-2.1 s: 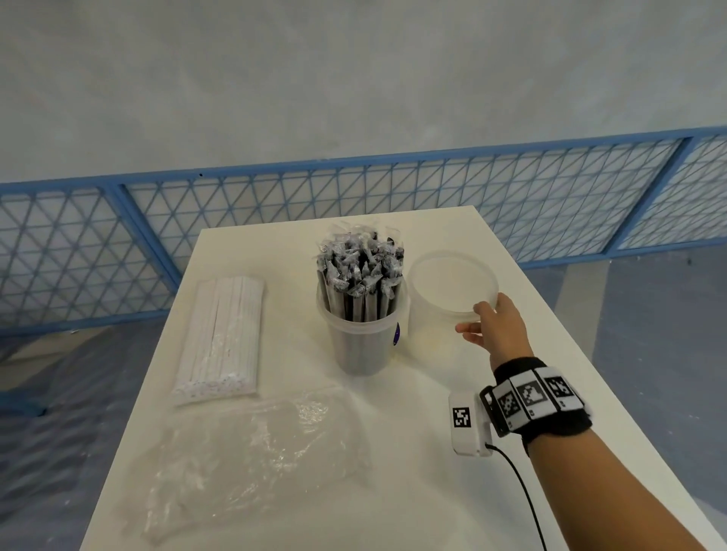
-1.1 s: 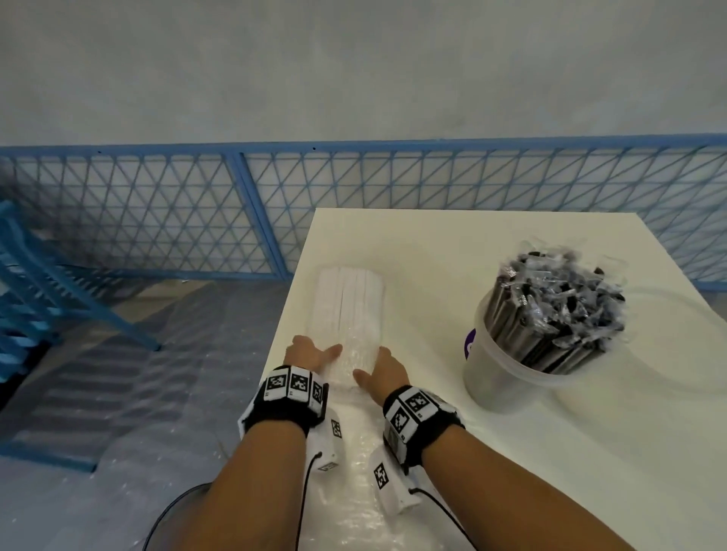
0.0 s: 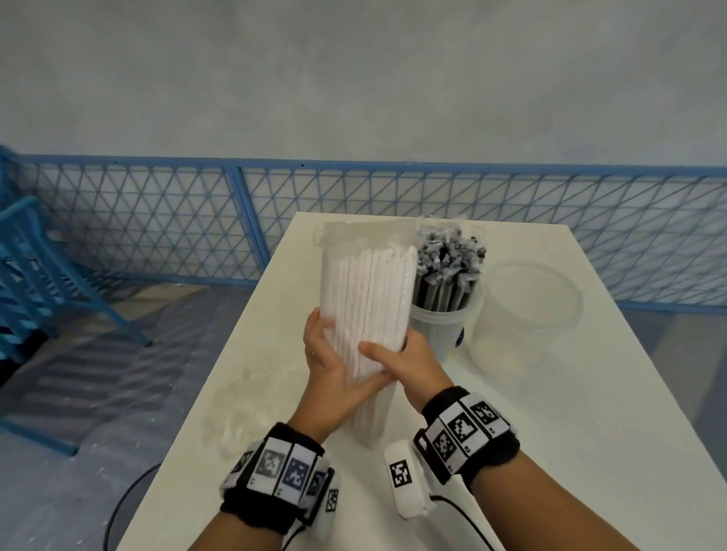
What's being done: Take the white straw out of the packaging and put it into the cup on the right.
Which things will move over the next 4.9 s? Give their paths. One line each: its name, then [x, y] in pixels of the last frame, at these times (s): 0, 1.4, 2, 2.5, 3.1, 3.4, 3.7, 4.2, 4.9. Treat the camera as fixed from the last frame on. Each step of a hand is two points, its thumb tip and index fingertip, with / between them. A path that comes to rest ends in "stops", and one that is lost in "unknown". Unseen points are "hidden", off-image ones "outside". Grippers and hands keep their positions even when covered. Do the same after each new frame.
clear plastic pack of white straws: [367, 324] [525, 375] [481, 350] [475, 349] [476, 347] [478, 347] [472, 354] [485, 358] [466, 357]
left hand: [397, 370]/[334, 312] [515, 413]/[492, 340] [491, 387]/[451, 320] [485, 372]/[457, 313] [493, 374]/[469, 316] [493, 373]/[464, 315] [491, 384]/[466, 324] [494, 372]/[469, 334] [507, 361]/[463, 306]
right hand: [358, 346]/[368, 319] [588, 219]/[583, 224] [513, 290]/[514, 297] [474, 329]/[451, 294] [480, 314]/[455, 294] [493, 318]/[468, 283] [471, 332]/[461, 302] [465, 310]/[457, 275] [466, 275]/[482, 255]

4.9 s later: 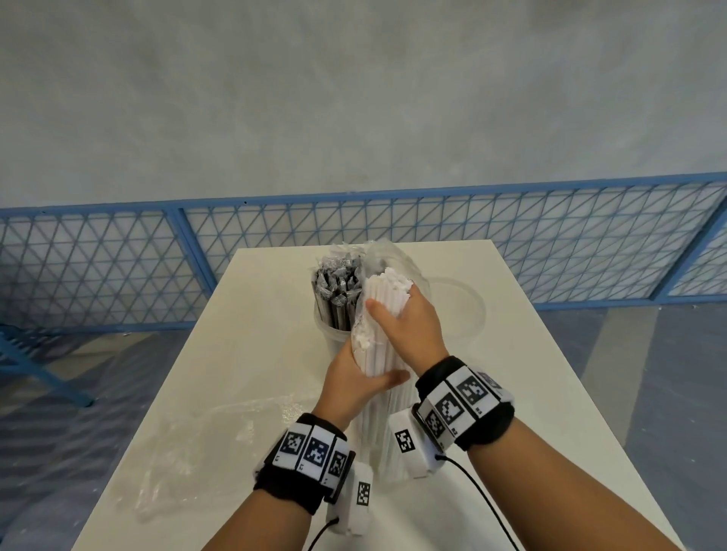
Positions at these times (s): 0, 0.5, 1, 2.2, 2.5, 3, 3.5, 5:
bundle of white straws: [384, 318] [387, 302] [389, 292] [467, 253] [479, 279] [536, 233] [463, 307] [476, 314]
left hand: [414, 374]/[378, 327] [407, 369]/[379, 329] [404, 372]/[376, 334] [381, 358]/[366, 342] [379, 359]/[363, 337] [377, 359]/[360, 336] [380, 362]/[362, 338] [400, 395]/[374, 340]
right hand: [369, 298]/[386, 278] [361, 291]/[372, 272] [356, 293]/[368, 271] [431, 239]/[432, 241] [460, 252]/[461, 257] [488, 232]/[506, 231] [438, 286]/[458, 269] [388, 362]/[401, 312]

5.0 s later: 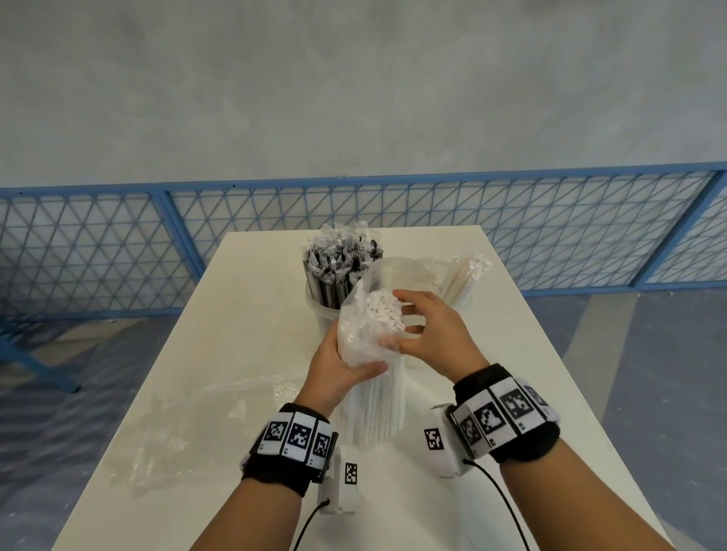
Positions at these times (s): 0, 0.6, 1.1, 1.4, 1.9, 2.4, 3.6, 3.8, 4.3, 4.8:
clear plastic pack of white straws: [374, 358] [371, 357] [367, 356] [370, 353] [373, 353] [373, 351] [369, 351] [363, 351] [356, 346] [364, 343]
bundle of white straws: hidden hidden [398, 309] [405, 294] [407, 295] [426, 272] [442, 259] [462, 255] [532, 216] [442, 280]
left hand: [389, 369]/[364, 318] [387, 379]/[363, 315] [389, 364]/[362, 315] [392, 365]/[365, 320] [394, 363]/[374, 318] [396, 364]/[373, 322] [391, 356]/[365, 314] [380, 355]/[357, 319] [358, 344]/[337, 314] [368, 344]/[347, 311]
right hand: [378, 337]/[391, 290] [361, 345]/[382, 321] [373, 296]/[391, 282] [382, 267]/[391, 260] [380, 300]/[396, 276] [408, 254]/[418, 243] [410, 262]/[424, 253] [436, 240]/[444, 237] [497, 200]/[519, 205] [424, 257]/[452, 242]

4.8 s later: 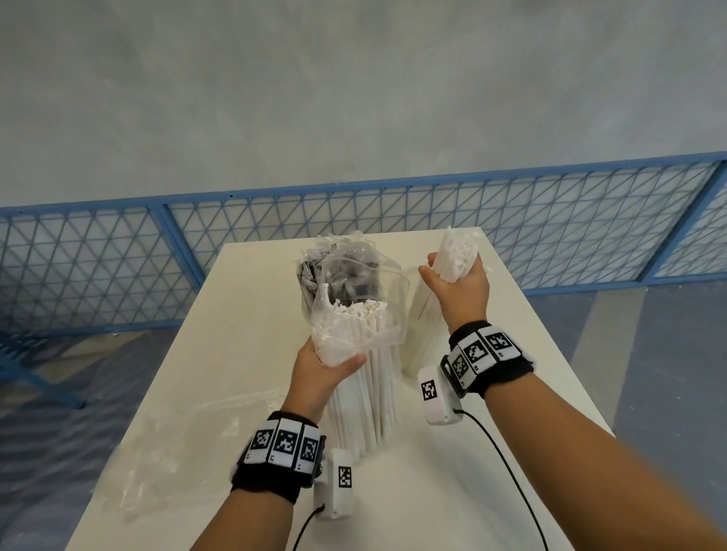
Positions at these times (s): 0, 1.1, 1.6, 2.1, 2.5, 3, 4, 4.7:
clear plastic pack of white straws: [362, 358] [361, 355] [357, 361] [348, 365] [346, 366] [351, 368] [349, 355] [347, 356]
bundle of white straws: [441, 290] [426, 298] [426, 298] [426, 298] [426, 298] [426, 298] hidden hidden
bundle of white straws: hidden hidden hidden hidden [367, 339] [385, 339] [417, 306] [458, 291]
left hand: [366, 359]/[344, 325] [371, 356]/[346, 324] [368, 364]/[350, 330] [366, 371]/[347, 332] [366, 372]/[347, 331] [370, 373]/[353, 333] [368, 355]/[351, 326] [365, 358]/[345, 328]
right hand: [421, 266]/[450, 249] [413, 270]/[416, 260] [358, 338]/[374, 288] [357, 355]/[354, 319] [342, 360]/[352, 311] [360, 340]/[367, 321] [382, 308]/[391, 298] [434, 271]/[441, 271]

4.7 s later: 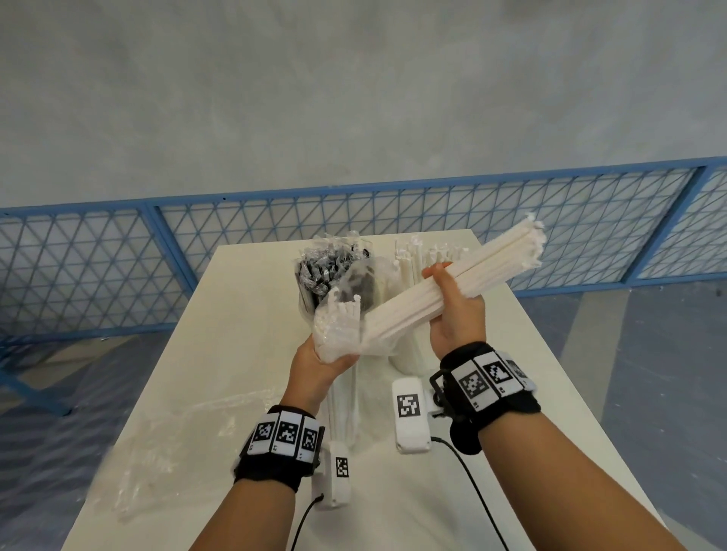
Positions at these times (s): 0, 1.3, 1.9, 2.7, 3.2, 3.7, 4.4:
clear plastic pack of white straws: [344, 352] [352, 354] [352, 358] [345, 363] [354, 375] [353, 365] [363, 359]
bundle of white straws: [452, 287] [434, 280] [424, 284] [427, 290] [427, 290] hidden hidden
bundle of white straws: hidden hidden hidden hidden [369, 344] [399, 319] [418, 294]
left hand: [362, 354]/[342, 326] [355, 350]/[341, 327] [355, 355]/[340, 331] [361, 362]/[346, 331] [374, 376]/[365, 346] [373, 367]/[368, 347] [389, 371]/[379, 336]
right hand: [429, 268]/[436, 268] [417, 259]/[429, 249] [414, 266]/[415, 252] [356, 350]/[356, 309] [341, 355]/[348, 328] [391, 290]/[383, 297] [384, 302]/[392, 284]

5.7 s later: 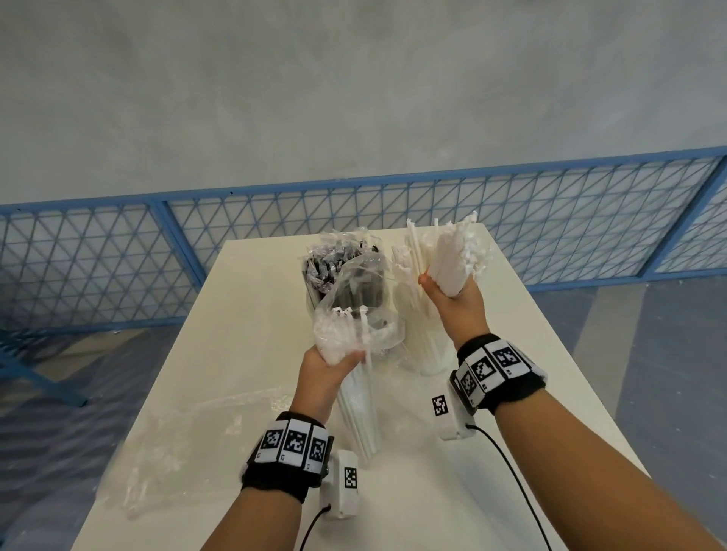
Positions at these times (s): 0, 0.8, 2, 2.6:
clear plastic pack of white straws: [356, 354] [356, 348] [367, 365] [385, 354]
bundle of white straws: [449, 278] [433, 261] [433, 277] hidden
bundle of white straws: hidden hidden [374, 346] [422, 322]
left hand: [363, 350]/[356, 338] [365, 349]/[358, 333] [377, 355]/[363, 328] [399, 381]/[395, 351]
right hand: [421, 274]/[430, 265] [410, 248]/[428, 234] [343, 360]/[359, 346] [426, 274]/[425, 283]

